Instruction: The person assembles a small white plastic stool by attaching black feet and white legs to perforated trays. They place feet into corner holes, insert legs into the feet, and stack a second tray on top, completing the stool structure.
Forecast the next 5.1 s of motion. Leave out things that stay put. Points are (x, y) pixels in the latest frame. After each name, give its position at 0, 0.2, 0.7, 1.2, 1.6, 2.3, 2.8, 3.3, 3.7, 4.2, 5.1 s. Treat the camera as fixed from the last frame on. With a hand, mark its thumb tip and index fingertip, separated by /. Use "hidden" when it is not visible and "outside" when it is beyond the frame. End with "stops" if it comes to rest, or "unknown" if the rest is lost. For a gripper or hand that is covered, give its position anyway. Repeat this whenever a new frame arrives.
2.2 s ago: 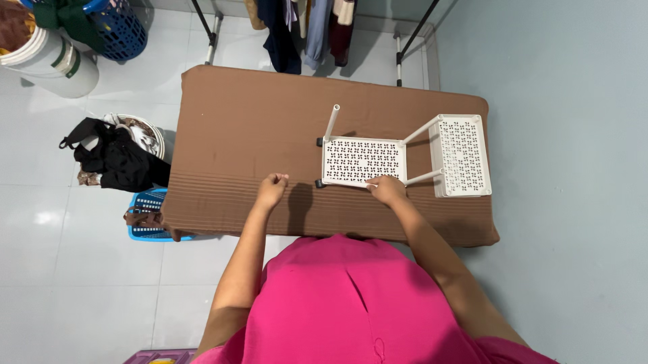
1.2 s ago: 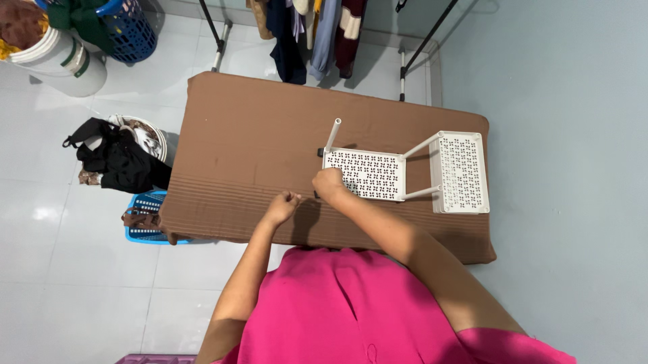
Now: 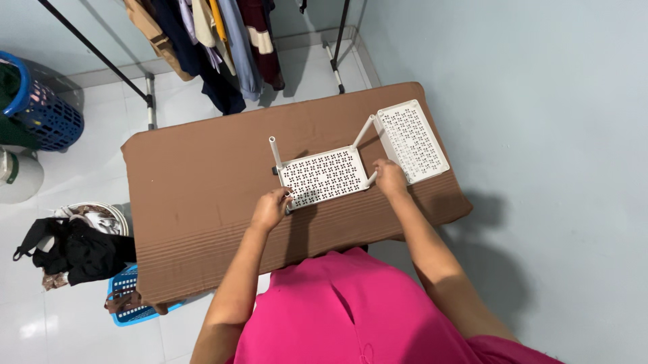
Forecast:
white perforated tray: (413, 141) (413, 141) (413, 141) (413, 141) (413, 141) (413, 141) (432, 138) (436, 124) (446, 107) (448, 104) (358, 160)
left hand: (291, 199)/(290, 191) (288, 197)/(288, 188) (291, 200)/(284, 201) (290, 202)/(283, 204) (322, 198)/(323, 199) (353, 186)/(354, 189) (354, 192)/(355, 195) (363, 182)/(363, 184) (363, 175)/(364, 177) (377, 162)/(376, 158) (303, 185)/(299, 178)
right hand: (379, 167)/(376, 164) (377, 166)/(375, 163) (381, 174)/(384, 168) (381, 172)/(383, 163) (439, 161)/(432, 164) (446, 163)/(443, 176) (459, 160)/(457, 159) (473, 145)/(468, 144) (480, 141)/(464, 143) (467, 133)/(445, 143) (423, 116)/(409, 115)

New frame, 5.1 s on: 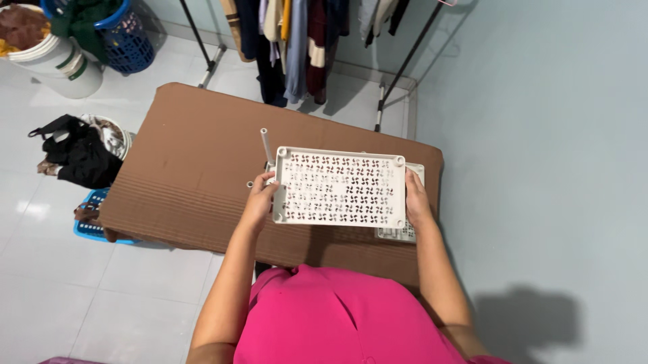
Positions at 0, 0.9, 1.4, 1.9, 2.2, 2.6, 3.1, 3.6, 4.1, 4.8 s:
white perforated tray: (340, 188) (323, 175) (356, 151) (366, 139) (365, 135) (347, 146) (326, 169) (325, 172) (325, 174) (326, 178)
left hand: (275, 184)/(276, 177) (260, 124)/(271, 132) (293, 103)/(299, 101) (311, 90)/(309, 88) (313, 84)/(310, 82) (289, 102)/(296, 97) (259, 135)/(271, 133) (277, 134)/(268, 133) (280, 138)/(277, 138) (280, 145)/(277, 144)
right hand: (410, 173)/(399, 167) (388, 154)/(380, 155) (393, 159)/(389, 168) (388, 158)/(381, 160) (386, 155)/(379, 159) (382, 153)/(376, 160) (377, 156)/(375, 164) stops

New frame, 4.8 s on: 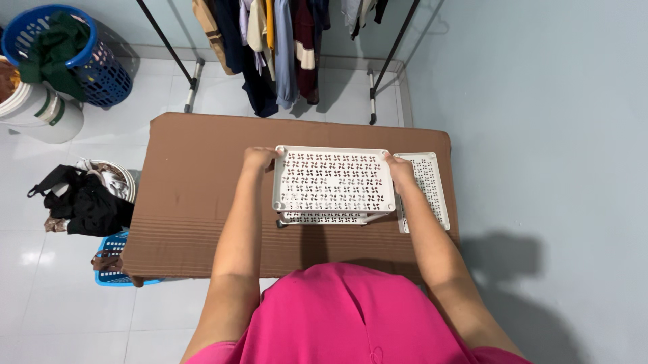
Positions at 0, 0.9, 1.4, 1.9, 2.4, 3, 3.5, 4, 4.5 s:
left hand: (281, 153)/(278, 153) (279, 146)/(283, 146) (281, 149)/(284, 147) (283, 149)/(284, 147) (265, 202)/(265, 186) (283, 210)/(279, 202) (275, 204)/(270, 187) (381, 223)/(384, 211) (381, 219)/(389, 212)
right hand: (386, 153)/(383, 157) (386, 155)/(378, 157) (387, 156)/(381, 156) (385, 156)/(380, 157) (362, 160)/(369, 148) (297, 213)/(296, 211) (332, 205)/(326, 198) (389, 217)/(384, 208) (386, 218)/(380, 211)

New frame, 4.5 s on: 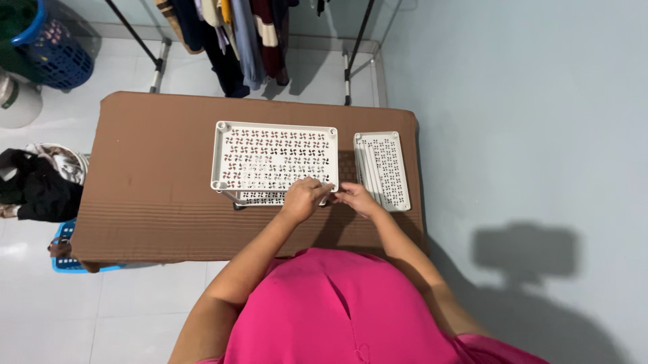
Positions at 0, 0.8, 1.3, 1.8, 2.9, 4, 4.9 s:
left hand: (324, 194)/(331, 187) (200, 186)/(203, 174) (231, 190)/(226, 182) (227, 175)/(234, 177) (231, 128)/(234, 135) (219, 158)/(222, 158) (271, 153)/(256, 125)
right hand: (337, 194)/(331, 188) (334, 160)/(338, 157) (246, 192)/(243, 186) (249, 189)/(246, 187) (327, 125)/(334, 125) (326, 154)/(342, 146) (309, 143)/(325, 119)

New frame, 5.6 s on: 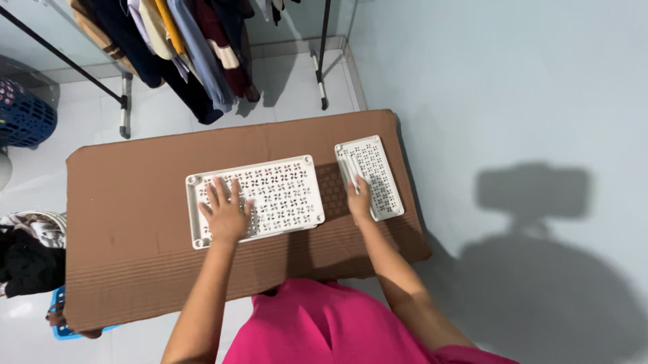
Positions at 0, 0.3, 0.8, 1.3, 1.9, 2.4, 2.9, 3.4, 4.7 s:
white plastic tube leg: hidden (363, 181) (367, 181) (355, 155) (300, 201) (361, 140) (341, 129) (310, 134) (300, 141)
left hand: (255, 200)/(234, 179) (302, 216)/(283, 192) (304, 216)/(287, 193) (331, 202)/(320, 182) (275, 200)/(287, 196) (284, 202)/(271, 178) (298, 234)/(283, 200) (298, 234)/(283, 200) (308, 192)/(289, 153)
right hand: (349, 180)/(356, 173) (372, 201)/(381, 196) (367, 207)/(371, 206) (351, 195)/(344, 188) (305, 206)/(306, 195) (331, 150)/(339, 142) (316, 147)/(324, 139) (298, 155)/(307, 151) (290, 105)/(306, 124)

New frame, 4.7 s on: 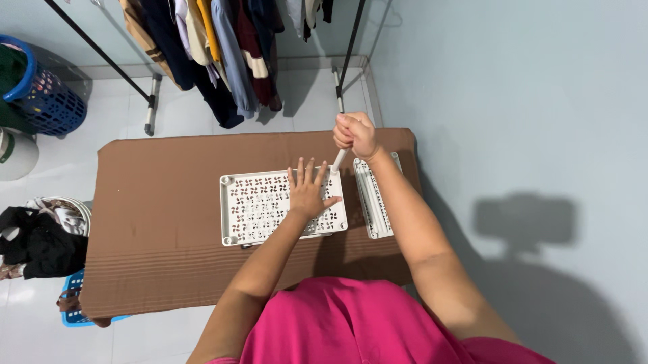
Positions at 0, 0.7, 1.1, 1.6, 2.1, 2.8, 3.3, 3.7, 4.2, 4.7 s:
white plastic tube leg: (343, 150) (340, 137) stops
white plastic tube leg: hidden (377, 196) (377, 196) (379, 193) (354, 201) (241, 207) (265, 134) (266, 138) (216, 141) (216, 146)
left hand: (341, 200)/(325, 161) (324, 204)/(310, 178) (323, 210)/(308, 187) (315, 212)/(307, 200) (358, 220)/(349, 203) (227, 205)/(251, 210) (205, 192)/(204, 189) (225, 180)/(216, 168) (225, 179)/(220, 168) (225, 174)/(220, 167)
right hand: (341, 114)/(353, 133) (380, 201)/(380, 204) (378, 216)/(385, 212) (380, 217)/(381, 218) (364, 208)/(367, 197) (266, 222)/(268, 205) (249, 138)/(251, 137) (253, 139)/(261, 135) (205, 152)/(214, 146) (207, 155)/(217, 149)

